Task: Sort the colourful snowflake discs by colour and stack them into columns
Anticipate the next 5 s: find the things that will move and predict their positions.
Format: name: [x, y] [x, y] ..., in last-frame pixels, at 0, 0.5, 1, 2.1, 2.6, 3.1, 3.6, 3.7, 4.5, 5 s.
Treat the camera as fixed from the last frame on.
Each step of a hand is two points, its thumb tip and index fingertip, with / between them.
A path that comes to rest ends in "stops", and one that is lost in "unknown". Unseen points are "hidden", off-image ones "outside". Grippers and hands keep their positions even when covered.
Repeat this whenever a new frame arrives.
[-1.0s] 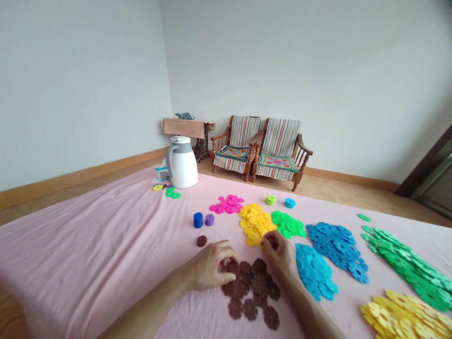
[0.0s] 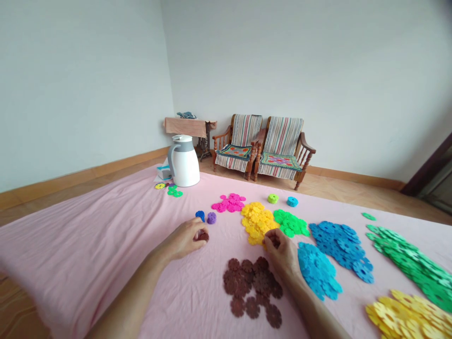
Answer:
stack of brown snowflake discs: [204, 238] [204, 238] [204, 238] [214, 244] [237, 246] stops
brown snowflake disc: [234, 265] [234, 264] [211, 231] hidden hidden hidden hidden hidden hidden hidden
brown snowflake disc: hidden hidden hidden hidden [230, 287] [230, 287] [231, 280] [231, 279] [226, 231] [228, 234]
left hand: [203, 241]/[207, 239] [234, 275]/[241, 263] [210, 240]/[215, 235] [212, 248]/[217, 248] [232, 253]/[244, 250] [234, 284]/[239, 266] [225, 289]/[237, 280] [225, 287]/[237, 282] [235, 237]/[233, 236] [236, 242]/[236, 238]

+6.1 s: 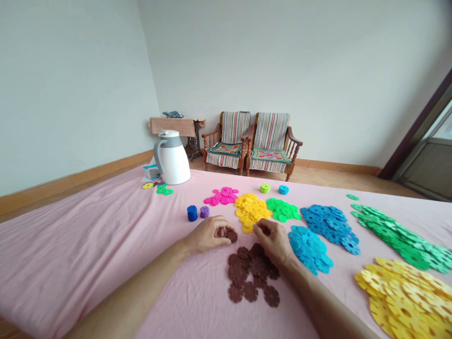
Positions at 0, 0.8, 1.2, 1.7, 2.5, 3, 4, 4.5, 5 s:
brown snowflake disc: [258, 250] [254, 240] [235, 231] hidden hidden hidden hidden hidden hidden
brown snowflake disc: hidden hidden hidden hidden hidden hidden [253, 252] [252, 251] [232, 230]
right hand: [257, 228]/[257, 237] [257, 239]/[257, 238] [240, 231]/[238, 231] [245, 236]/[240, 234] [252, 254]/[244, 247] [249, 250]/[243, 246] [252, 243]/[247, 239] [261, 255]/[250, 252] [239, 231]/[237, 230]

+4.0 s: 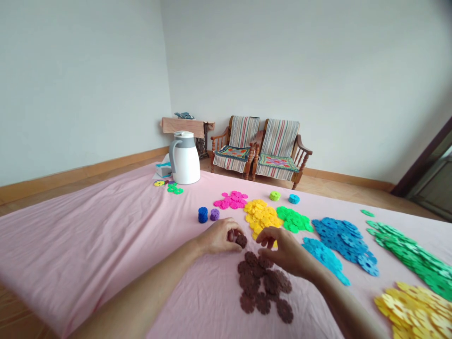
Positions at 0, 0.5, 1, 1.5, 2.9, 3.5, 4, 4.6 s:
brown snowflake disc: [266, 261] [265, 260] [243, 236] [241, 236] [241, 235] hidden hidden hidden
brown snowflake disc: hidden hidden hidden hidden hidden [251, 261] [251, 247] hidden
right hand: [264, 251]/[259, 247] [274, 265]/[263, 261] [251, 237]/[250, 236] [246, 234]/[247, 236] [246, 245]/[246, 236] [262, 265]/[256, 255] [258, 254]/[253, 247] [257, 238]/[251, 235]

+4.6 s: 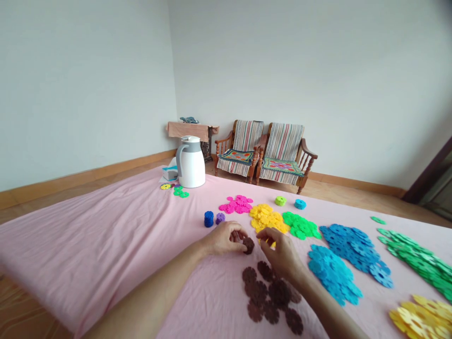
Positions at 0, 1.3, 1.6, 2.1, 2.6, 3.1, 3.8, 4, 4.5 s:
brown snowflake disc: hidden [278, 270] [278, 270] [269, 250] [256, 245] [257, 238] [255, 234] [250, 241] hidden
left hand: [248, 253]/[248, 241] [249, 257]/[254, 236] [249, 257]/[254, 237] [253, 242]/[248, 238] [258, 241]/[252, 247] [251, 232]/[246, 239] [244, 221]/[241, 232] [240, 217]/[238, 228] [241, 219]/[239, 230]
right hand: [264, 244]/[257, 241] [281, 240]/[272, 238] [287, 274]/[277, 267] [273, 252]/[273, 251] [256, 255]/[251, 242] [258, 237]/[256, 235] [254, 241]/[253, 234] [252, 244]/[250, 237] [260, 242]/[258, 239]

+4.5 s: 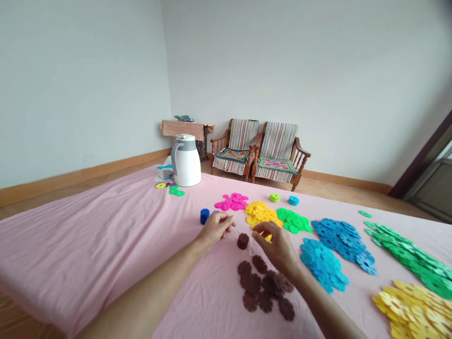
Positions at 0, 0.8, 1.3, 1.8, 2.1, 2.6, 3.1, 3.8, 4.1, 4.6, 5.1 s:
brown snowflake disc: [258, 261] [258, 260] [254, 240] [248, 233] [248, 231] [243, 237] hidden hidden hidden hidden hidden
brown snowflake disc: hidden hidden [261, 267] hidden hidden hidden [260, 265] [248, 234] [246, 233] [244, 236] hidden
left hand: [236, 216]/[234, 226] [237, 217]/[235, 226] [248, 234]/[244, 239] [247, 230]/[242, 239] [242, 220]/[240, 232] [235, 213]/[235, 225] [236, 214]/[235, 226] [249, 233]/[244, 239] [245, 227]/[241, 236] [235, 213]/[234, 225] [241, 224]/[240, 225]
right hand: [255, 237]/[253, 235] [265, 262]/[257, 260] [257, 238]/[257, 238] [249, 241]/[246, 231] [249, 240]/[247, 231] [247, 241]/[245, 232] [269, 269]/[266, 263] [250, 243]/[247, 231] [249, 241]/[246, 232] [245, 242]/[245, 235] [256, 229]/[256, 233]

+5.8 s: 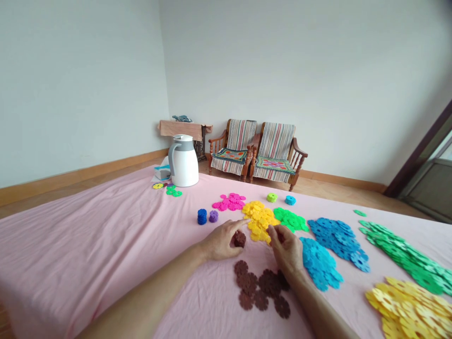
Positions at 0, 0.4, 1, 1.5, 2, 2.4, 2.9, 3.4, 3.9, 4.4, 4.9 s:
stack of brown snowflake discs: [239, 239] [239, 239] [208, 235] [196, 229] stops
left hand: [239, 250]/[251, 220] [237, 248]/[251, 222] [207, 241]/[219, 223] [195, 235]/[202, 220] [200, 215]/[199, 202] [204, 220]/[205, 210] [205, 219]/[207, 214] stops
right hand: [269, 227]/[268, 236] [269, 228]/[268, 238] [267, 230]/[268, 241] [266, 230]/[268, 243] [266, 230]/[268, 243] stops

